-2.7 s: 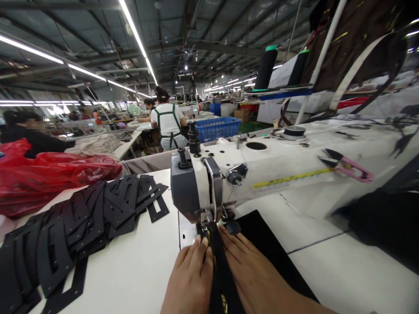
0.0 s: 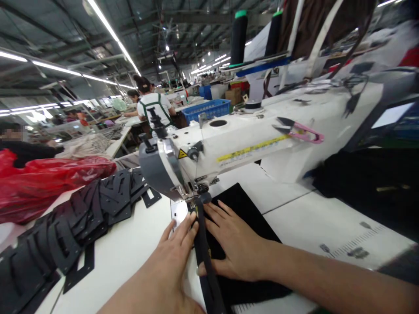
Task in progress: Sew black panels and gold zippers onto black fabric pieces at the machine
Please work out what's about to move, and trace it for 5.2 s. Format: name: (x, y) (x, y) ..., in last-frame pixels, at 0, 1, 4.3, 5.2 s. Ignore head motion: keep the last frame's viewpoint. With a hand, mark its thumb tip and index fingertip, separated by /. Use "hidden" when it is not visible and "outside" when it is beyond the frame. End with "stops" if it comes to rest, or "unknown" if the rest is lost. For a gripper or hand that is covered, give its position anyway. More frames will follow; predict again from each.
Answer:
black fabric piece with gold zipper panel: (229, 235) (230, 215) (223, 210) (217, 208)
left hand: outside/(200, 224) (193, 239)/(201, 226) (190, 220)/(196, 215) (190, 235)/(200, 222)
right hand: (201, 267)/(195, 214) (211, 242)/(191, 220) (203, 238)/(196, 234) (201, 208)/(198, 213)

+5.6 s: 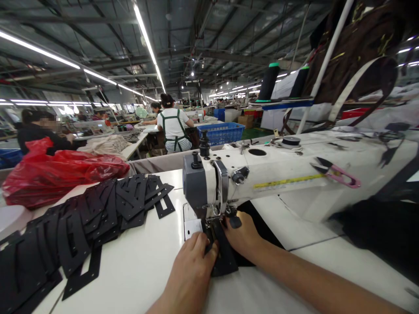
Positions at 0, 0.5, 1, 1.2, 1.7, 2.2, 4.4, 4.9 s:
black fabric piece with gold zipper panel: (241, 240) (242, 237) (245, 235) (244, 229) (241, 219) (241, 217) (254, 237) (249, 249)
left hand: (208, 256)/(223, 244) (212, 272)/(221, 263) (216, 263)/(220, 260) (213, 253)/(218, 252) (207, 239)/(216, 234) (208, 242)/(213, 239) (202, 246)/(216, 254) (269, 288)/(277, 277)
right hand: (220, 220)/(219, 226) (236, 290)/(220, 283) (230, 278)/(217, 272) (227, 268)/(217, 267) (224, 248)/(215, 249) (223, 235)/(211, 234) unknown

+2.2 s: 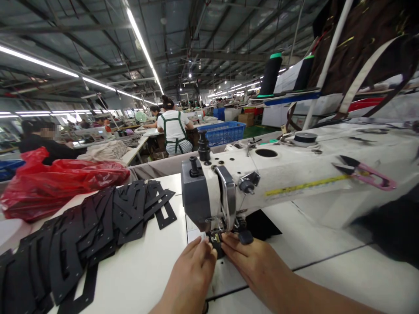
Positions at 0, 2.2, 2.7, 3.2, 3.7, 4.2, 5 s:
black fabric piece with gold zipper panel: (250, 227) (268, 254) (262, 265) (266, 284) (273, 289) (272, 271) (269, 272)
left hand: (214, 258)/(220, 254) (207, 269)/(224, 274) outside/(300, 302) (215, 263)/(220, 256) (211, 249)/(215, 251) (211, 258)/(220, 249) (212, 254)/(218, 249)

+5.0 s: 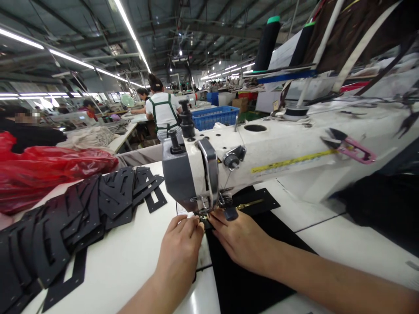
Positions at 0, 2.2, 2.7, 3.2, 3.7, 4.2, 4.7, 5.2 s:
black fabric piece with gold zipper panel: (252, 244) (245, 258) (243, 276) (244, 258) (246, 256) (252, 260) (253, 264) (241, 251)
left hand: (200, 232)/(206, 228) outside/(254, 270) (213, 231)/(215, 234) (205, 295)/(208, 298) (201, 252)/(210, 253) (197, 255)/(206, 254) (203, 249)/(206, 256) (196, 247)/(205, 228)
right hand: (215, 228)/(205, 221) (271, 233)/(249, 225) (251, 251)/(232, 237) unknown

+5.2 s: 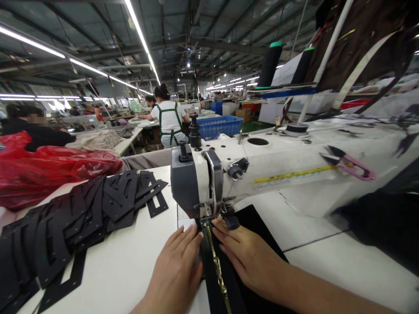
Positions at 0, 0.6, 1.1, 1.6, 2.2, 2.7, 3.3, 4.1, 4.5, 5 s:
black fabric piece with gold zipper panel: (242, 262) (250, 275) (247, 272) (250, 272) (242, 257) (247, 255) (244, 264) (249, 275) (247, 264) (238, 249)
left hand: (196, 254)/(207, 236) (200, 253)/(213, 245) (200, 249)/(211, 241) (210, 277)/(217, 264) outside/(220, 299) (214, 290)/(215, 289) (207, 282)/(207, 302) (217, 304)/(217, 270) (214, 286)/(217, 260) (207, 258)/(211, 242)
right hand: (224, 247)/(207, 233) (223, 246)/(210, 231) (221, 243)/(207, 233) (228, 267)/(224, 270) (229, 299)/outside (231, 294)/(241, 296) (247, 300)/(233, 294) (229, 287)/(214, 251) (227, 275)/(213, 242) (218, 246)/(205, 227)

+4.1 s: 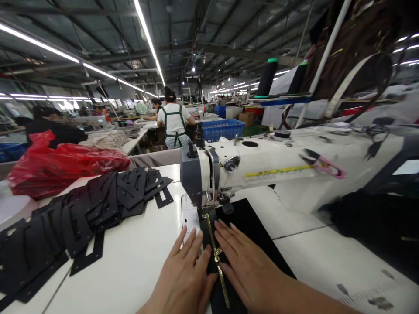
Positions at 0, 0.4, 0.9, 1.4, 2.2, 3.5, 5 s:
black fabric piece with gold zipper panel: (241, 253) (240, 244) (233, 234) (231, 227) (230, 222) (236, 222) (229, 214)
left hand: (214, 274)/(215, 250) (212, 260)/(215, 241) (207, 240)/(211, 228) (203, 230)/(208, 225) (211, 237)/(210, 229) (201, 251)/(214, 245) (202, 237)/(210, 236)
right hand: (224, 262)/(213, 234) (223, 253)/(212, 228) (216, 231)/(206, 215) (213, 220)/(205, 218) (212, 218)/(206, 219) (217, 252)/(208, 251) (216, 235)/(208, 228)

